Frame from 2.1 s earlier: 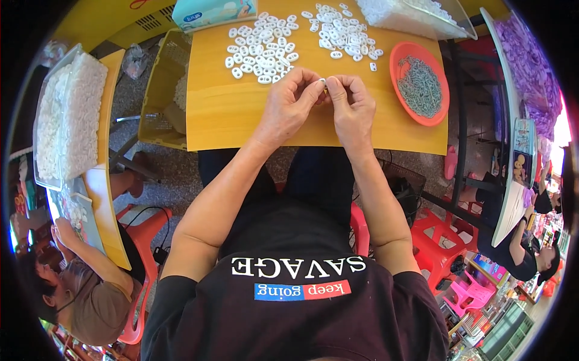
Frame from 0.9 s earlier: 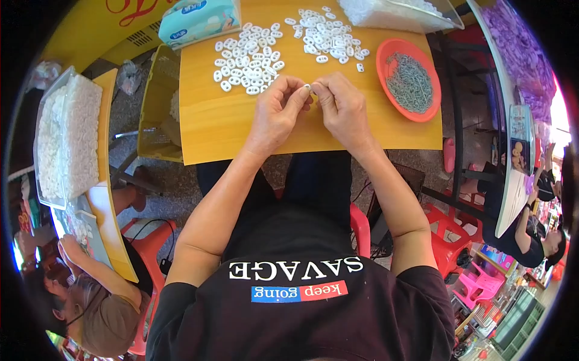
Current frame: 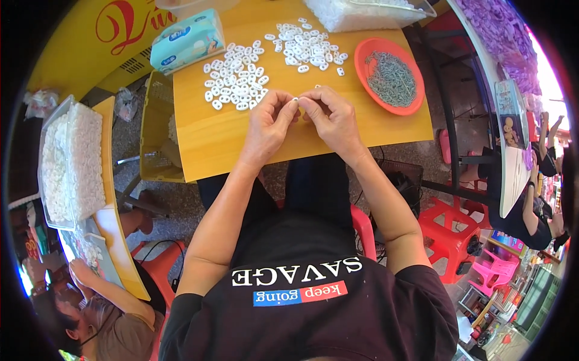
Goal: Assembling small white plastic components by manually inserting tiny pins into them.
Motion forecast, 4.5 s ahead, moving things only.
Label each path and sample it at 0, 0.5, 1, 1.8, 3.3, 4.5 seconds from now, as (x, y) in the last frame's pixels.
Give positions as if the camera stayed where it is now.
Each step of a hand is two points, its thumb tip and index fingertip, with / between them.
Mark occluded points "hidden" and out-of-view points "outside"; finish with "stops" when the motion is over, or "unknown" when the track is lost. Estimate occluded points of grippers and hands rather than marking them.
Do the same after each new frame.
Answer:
white oval plastic shell: (303, 69) (303, 69) (303, 69) (299, 72) (300, 89) (294, 91)
right hand: (304, 102)/(306, 101) (303, 105)/(308, 105) (332, 83)/(334, 80) (305, 72)/(306, 67) (309, 89)/(304, 82) (302, 94)/(300, 87)

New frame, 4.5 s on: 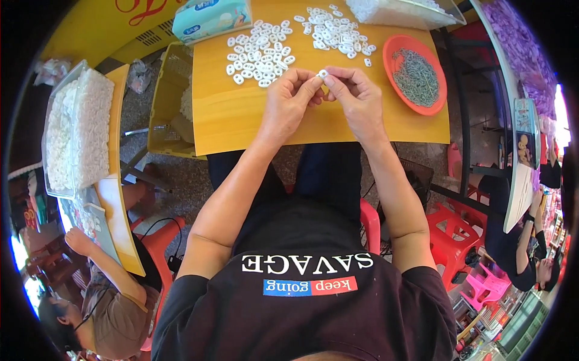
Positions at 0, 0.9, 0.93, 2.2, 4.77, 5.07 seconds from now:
white oval plastic shell: (323, 74) (267, 117) (262, 116) hidden hidden hidden
small white plastic insert: (345, 75) (345, 75) (345, 75) (334, 77) (337, 85) (337, 85)
left hand: (319, 78)/(319, 83) (263, 116)/(281, 108) (261, 115)/(277, 106) (331, 81)/(333, 78) (335, 86)/(334, 86) unknown
right hand: (330, 79)/(329, 71) (283, 121)/(289, 80) (282, 119)/(287, 79) (344, 80)/(341, 73) (398, 61)/(400, 59) (396, 62)/(399, 59)

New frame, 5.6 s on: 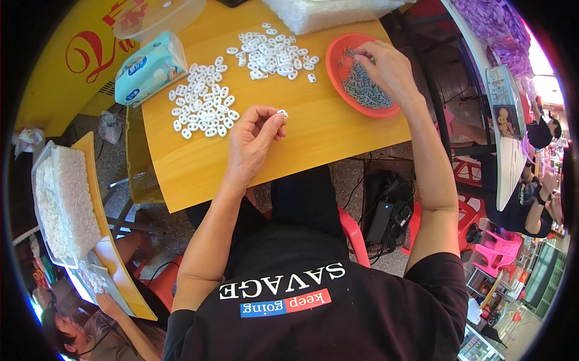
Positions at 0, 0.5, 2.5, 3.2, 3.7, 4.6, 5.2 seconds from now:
right hand: (360, 56)/(362, 51) (352, 54)/(355, 57) (348, 64)/(351, 61) (351, 64)/(353, 62) (347, 65)/(350, 64) (346, 71)/(340, 66) (292, 100)/(288, 103)

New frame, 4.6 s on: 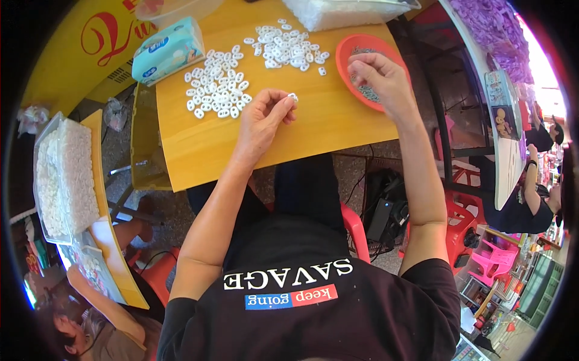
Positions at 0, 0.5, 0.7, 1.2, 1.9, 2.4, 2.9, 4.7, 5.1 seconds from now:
right hand: (357, 66)/(351, 62) (305, 89)/(300, 92) (307, 89)/(301, 91) (300, 90)/(300, 91) (294, 90)/(294, 94) (302, 89)/(305, 85) (294, 95)/(300, 95) (307, 69)/(315, 65) (308, 83)/(310, 75)

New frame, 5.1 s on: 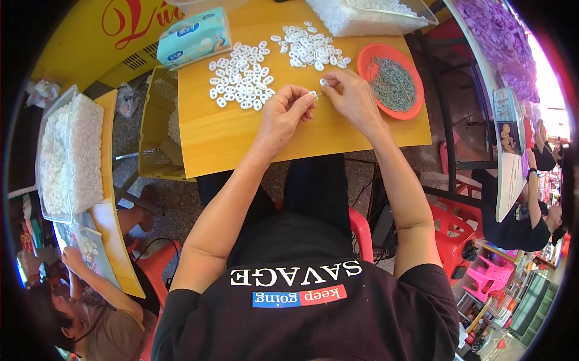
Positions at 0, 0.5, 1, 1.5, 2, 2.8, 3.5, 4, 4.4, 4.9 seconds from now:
small white plastic insert: (313, 95) (311, 95) (308, 91) (308, 91) (308, 91) (302, 88) (309, 93) (305, 100) (308, 102) (296, 99)
white oval plastic shell: (323, 82) (324, 80) (327, 82) (319, 88) (319, 88) (306, 86) (315, 91) (313, 99) (313, 98) (341, 82)
tiny metal pin: (318, 94) (316, 93) (313, 90) hidden hidden hidden hidden hidden hidden (301, 99)
left hand: (312, 96)/(312, 99) (309, 95)/(310, 98) (305, 91)/(306, 94) (307, 92)/(308, 95) (307, 93)/(308, 96) (303, 90)/(304, 93) (298, 93)/(303, 89) (296, 103)/(301, 102) (307, 106)/(305, 104) (296, 104)/(295, 104)
right hand: (328, 85)/(330, 78) (327, 85)/(326, 77) (329, 89)/(319, 78) (324, 87)/(321, 81) (323, 88)/(321, 81) (310, 89)/(311, 84) (327, 90)/(320, 82) (325, 103)/(318, 87) (318, 103)/(311, 95) (351, 83)/(341, 78)

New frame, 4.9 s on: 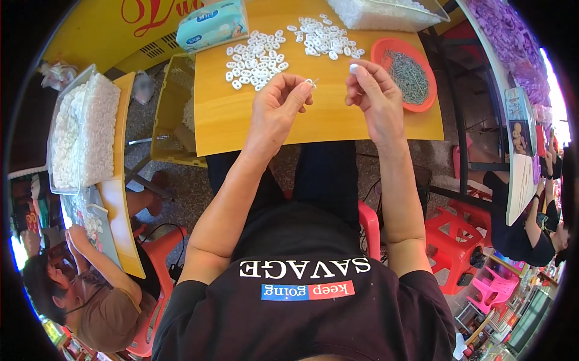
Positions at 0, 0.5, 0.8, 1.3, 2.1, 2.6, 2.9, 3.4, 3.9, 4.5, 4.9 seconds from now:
small white plastic insert: (309, 82) (319, 86) (321, 86) (321, 86) (323, 87) (321, 86) (319, 88) hidden hidden hidden hidden
white oval plastic shell: (354, 68) (337, 80) (332, 82) (334, 81) (333, 83) (326, 85) (321, 86) (314, 91) (290, 98) hidden hidden
small white plastic insert: (357, 65) (357, 65) (357, 65) (357, 65) (357, 65) (357, 65) (357, 65) (357, 65) (357, 65) (357, 65) (340, 64)
left hand: (310, 86)/(308, 87) (317, 89)/(317, 89) (322, 89)/(320, 89) (322, 89)/(319, 90) (322, 90)/(319, 92) (323, 88)/(320, 93) (320, 89)/(318, 94) (310, 94)/(325, 87) (289, 101)/(299, 100) (177, 87)/(162, 78) (275, 93)/(278, 83)
right hand: (364, 68)/(354, 64) (343, 82)/(338, 70) (339, 85)/(333, 73) (342, 84)/(336, 72) (340, 85)/(335, 75) (333, 87)/(328, 78) (326, 89)/(322, 80) (323, 92)/(324, 67) (295, 102)/(297, 69) (312, 73)/(310, 69) (345, 62)/(344, 57)

